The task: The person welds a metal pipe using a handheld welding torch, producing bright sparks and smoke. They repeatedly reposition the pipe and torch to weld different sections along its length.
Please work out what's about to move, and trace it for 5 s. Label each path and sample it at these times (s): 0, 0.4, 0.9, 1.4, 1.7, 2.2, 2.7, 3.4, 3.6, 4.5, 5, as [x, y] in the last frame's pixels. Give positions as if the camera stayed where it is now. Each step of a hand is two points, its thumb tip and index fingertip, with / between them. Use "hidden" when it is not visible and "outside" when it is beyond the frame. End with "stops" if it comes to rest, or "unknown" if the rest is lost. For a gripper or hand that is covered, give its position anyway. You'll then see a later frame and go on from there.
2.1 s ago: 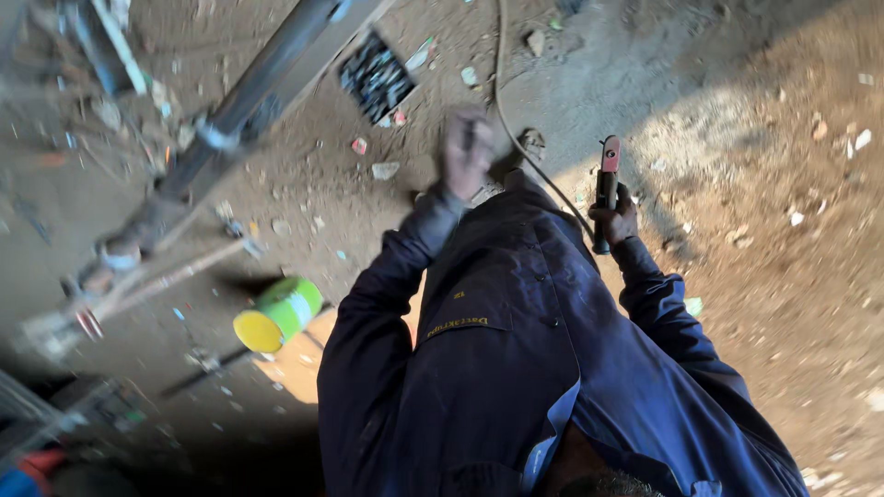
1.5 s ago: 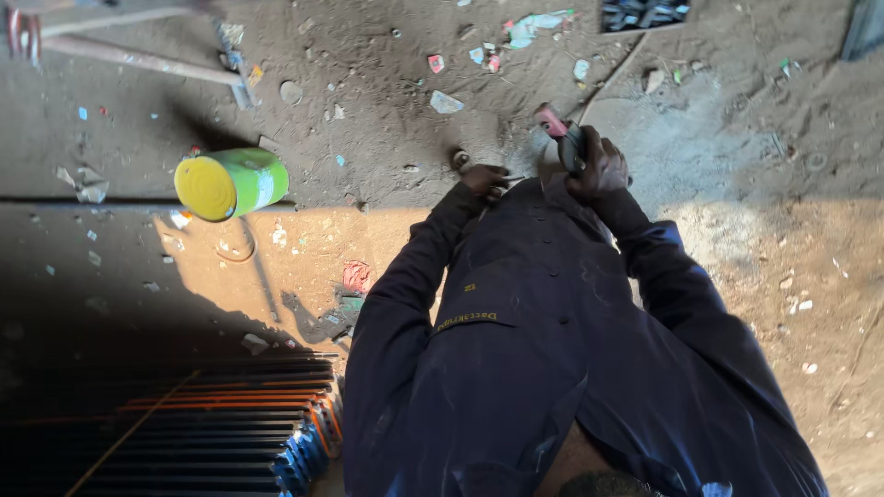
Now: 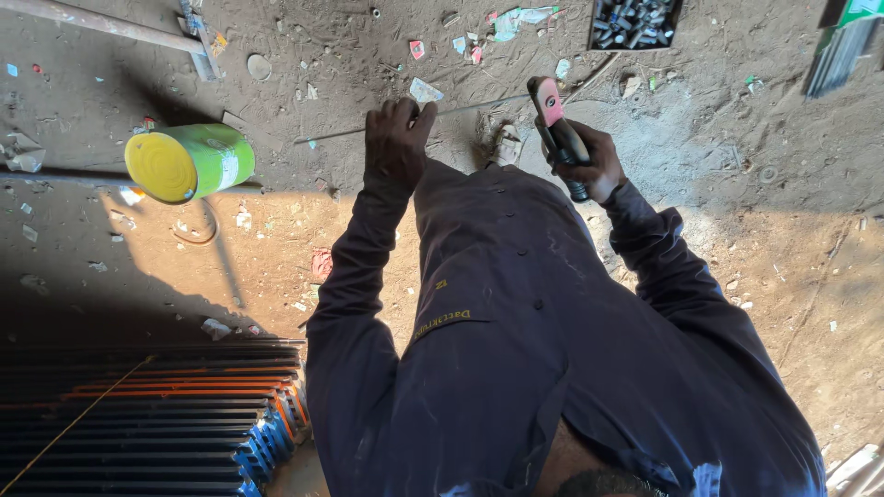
red and black welding torch (electrode holder): [561, 134] [506, 124] [477, 144] [425, 131] [392, 120] [538, 136] [557, 136] [551, 130] [566, 129] [532, 149] [553, 136]
thin welding rod: [412, 120] [358, 108] [340, 101] [285, 33] outside [488, 13] [498, 20] [499, 23] [518, 25] [479, 38] [507, 29]
welding torch cable: [594, 75] [553, 81] [533, 76] [482, 72] [437, 59] [421, 105] [451, 113] [445, 112] [454, 114] [450, 115] [440, 113]
left hand: [422, 123]/[429, 100] [384, 117]/[389, 93] [361, 126]/[353, 100] [371, 153]/[367, 132] [401, 165]/[399, 140] [361, 184]/[354, 172] [391, 178]/[385, 170] [374, 187]/[367, 180] [382, 184]/[374, 176] stops
right hand: [564, 173]/[548, 129] [516, 165]/[515, 116] [478, 190]/[492, 130] [410, 191]/[434, 110] [386, 195]/[409, 103] [495, 192]/[559, 118] [517, 188]/[582, 111] [514, 186]/[574, 107] [524, 182]/[590, 114] [508, 186]/[558, 121] [511, 188]/[568, 118]

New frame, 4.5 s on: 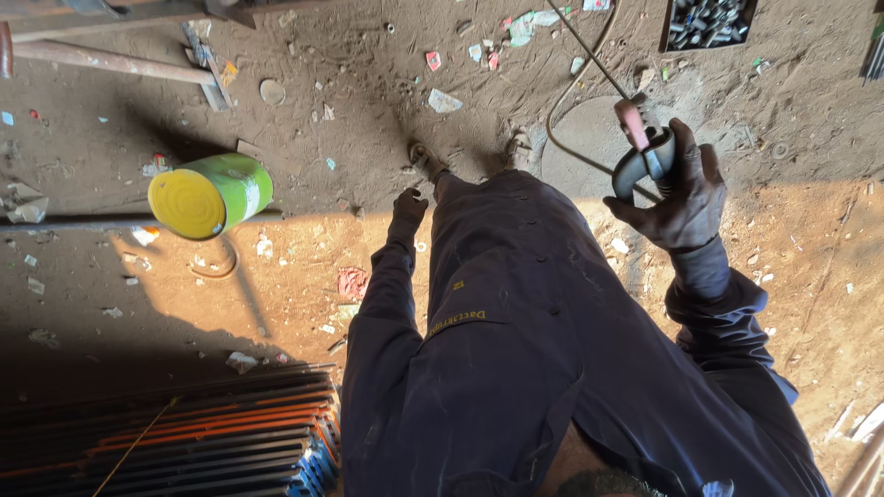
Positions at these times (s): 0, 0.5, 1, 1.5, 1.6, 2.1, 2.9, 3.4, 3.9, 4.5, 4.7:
red and black welding torch (electrode holder): [642, 150] [666, 136] [653, 153] [645, 154] [641, 154] [638, 152] [637, 152] [636, 151] [632, 145] [636, 140] [609, 145]
thin welding rod: [583, 46] [615, 35] [610, 49] [599, 47] [596, 49] [592, 48] [589, 48] [588, 48] [585, 42] [620, 37] [588, 41]
welding torch cable: [548, 124] [537, 123] [546, 129] [541, 129] [542, 130] [540, 129] [539, 130] [538, 130] [534, 126] [523, 127] [517, 129]
right hand: [611, 189]/[677, 120] [621, 190]/[679, 117] [605, 199]/[681, 128] [599, 204]/[674, 132] [597, 204]/[672, 132] [595, 202]/[668, 127] [596, 203]/[666, 129] [595, 203]/[666, 126] [594, 197]/[662, 122] [588, 195]/[655, 126] [567, 197]/[624, 129]

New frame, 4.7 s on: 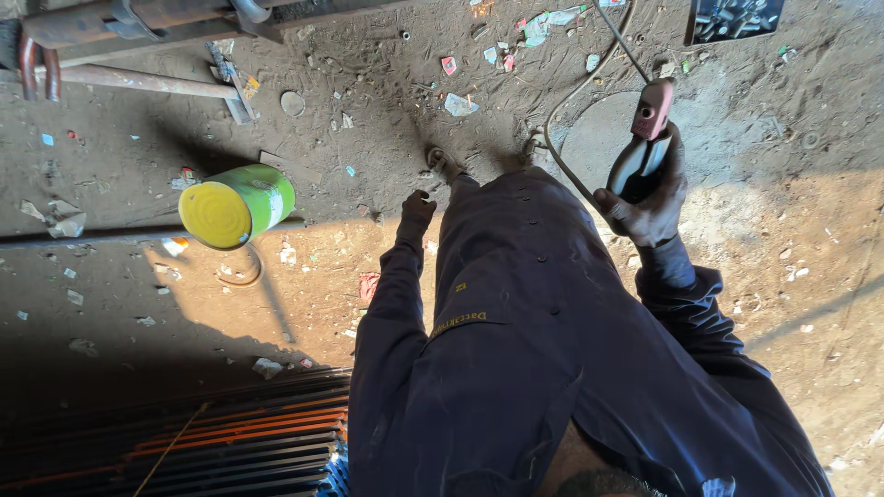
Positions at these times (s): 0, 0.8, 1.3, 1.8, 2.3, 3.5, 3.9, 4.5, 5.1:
red and black welding torch (electrode holder): [644, 142] [604, 144] [609, 108] [607, 106] [488, 201] [432, 220] [407, 232] stops
thin welding rod: [620, 39] [589, 30] outside outside [463, 82] [372, 103] [349, 112] stops
long metal pipe with collars: [186, 12] [186, 12] outside outside outside outside outside stops
welding torch cable: [547, 130] [538, 122] [550, 86] [520, 93] [478, 111] [461, 136] [446, 151] stops
left hand: [439, 197]/[429, 189] [416, 93]/[403, 62] outside outside [302, 51]/outside [280, 15]/outside [280, 22]/outside [285, 21]/outside [281, 20]/outside
right hand: [600, 195]/[658, 125] [569, 185]/[621, 121] [580, 147]/[623, 83] [574, 138]/[622, 87] [453, 230]/[501, 184] [402, 259]/[445, 207] [375, 268]/[425, 217] stops

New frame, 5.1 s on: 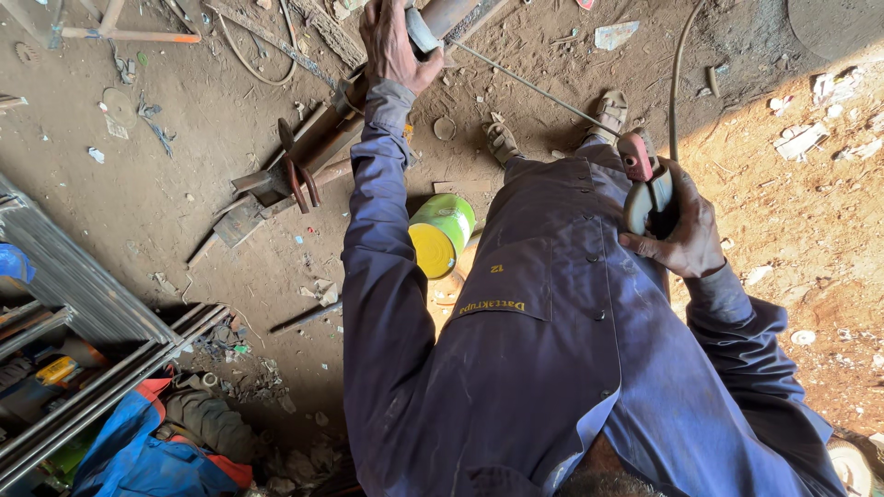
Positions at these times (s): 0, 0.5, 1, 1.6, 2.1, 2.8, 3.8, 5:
red and black welding torch (electrode holder): [646, 186] [646, 188] [626, 178] [626, 167] [638, 162] [636, 159] [645, 169] [648, 181]
thin welding rod: [536, 88] [547, 96] [532, 85] [528, 81] [540, 66] [538, 68] [542, 81] [537, 80]
long metal pipe with collars: [442, 17] [449, 6] outside outside outside outside outside outside
welding torch cable: [675, 76] [685, 59] [782, 3] outside outside outside outside [682, 48]
right hand: [622, 242]/[666, 159] [619, 238]/[652, 158] [607, 230]/[646, 147] [603, 222]/[642, 143] [611, 220]/[656, 141] [609, 215]/[657, 135] [619, 222]/[666, 144] [623, 235]/[666, 154]

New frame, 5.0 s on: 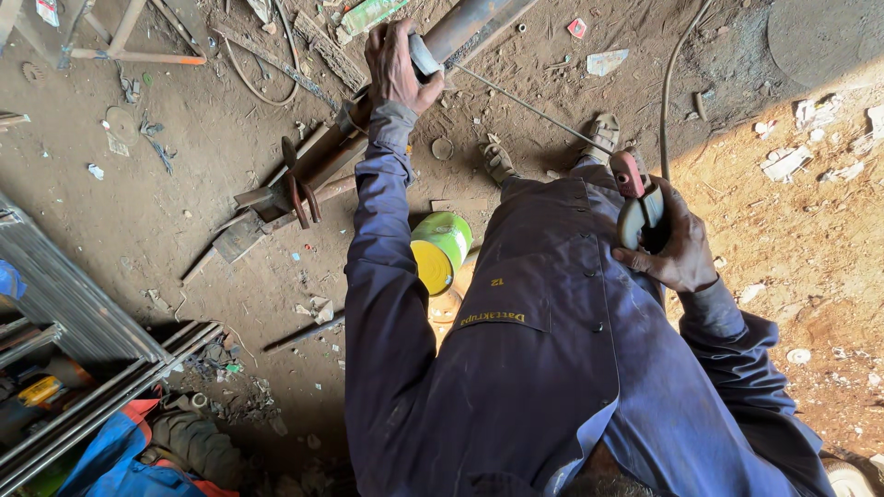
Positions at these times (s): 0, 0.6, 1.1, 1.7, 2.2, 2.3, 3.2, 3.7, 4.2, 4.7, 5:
red and black welding torch (electrode holder): [638, 204] [637, 205] [635, 201] [631, 200] [629, 200] [629, 200] [668, 190] [682, 194] [708, 196] [696, 120] outside
thin welding rod: [533, 109] [530, 111] [537, 116] [540, 115] [540, 117] [540, 117] [575, 86] [581, 84] [583, 89] outside outside
long metal pipe with collars: [460, 28] [461, 32] [468, 19] [482, 8] [488, 4] [488, 4] [467, 23] [478, 15] outside outside outside
welding torch cable: [667, 83] [667, 86] [671, 72] [678, 67] [679, 68] [679, 68] [667, 65] [627, 91] [607, 114] [588, 125] [591, 82]
left hand: [436, 70]/[411, 21] [439, 71]/[414, 23] [435, 71]/[416, 20] [435, 64]/[411, 19] [436, 69]/[412, 20] [435, 66]/[412, 17] [440, 66]/[419, 24] [429, 41]/[399, 18] [391, 35]/[359, 23] [499, 139]/[504, 126] [659, 141]/[679, 107]
right hand: [616, 256]/[655, 179] [615, 257]/[654, 179] [611, 251]/[644, 174] [609, 248]/[643, 172] [608, 249]/[642, 172] [608, 248]/[642, 172] [638, 242]/[675, 173] [651, 235]/[678, 178] [678, 242]/[705, 168] [689, 179]/[692, 92] [654, 56]/outside

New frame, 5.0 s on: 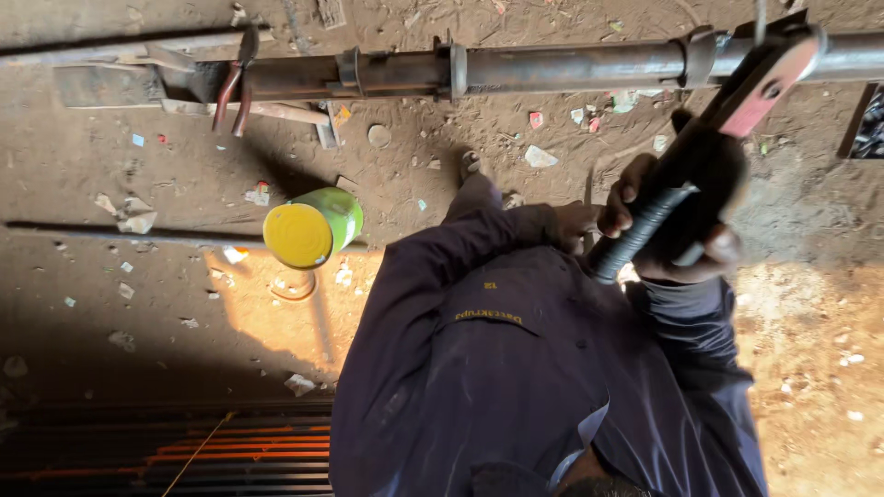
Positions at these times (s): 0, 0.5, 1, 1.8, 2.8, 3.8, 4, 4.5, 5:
red and black welding torch (electrode holder): [704, 155] [843, 61] outside outside outside outside outside outside outside
welding torch cable: [590, 186] [608, 185] [687, 131] [698, 131] [694, 131] [696, 125] [695, 124] [689, 133] [700, 126]
left hand: [585, 251]/[609, 235] [540, 187]/[539, 181] [598, 162]/[589, 141] [608, 177]/[596, 156] stops
right hand: [718, 232]/[676, 119] [818, 110]/[810, 70] [797, 2]/outside outside [748, 5]/outside outside outside [734, 5]/outside outside

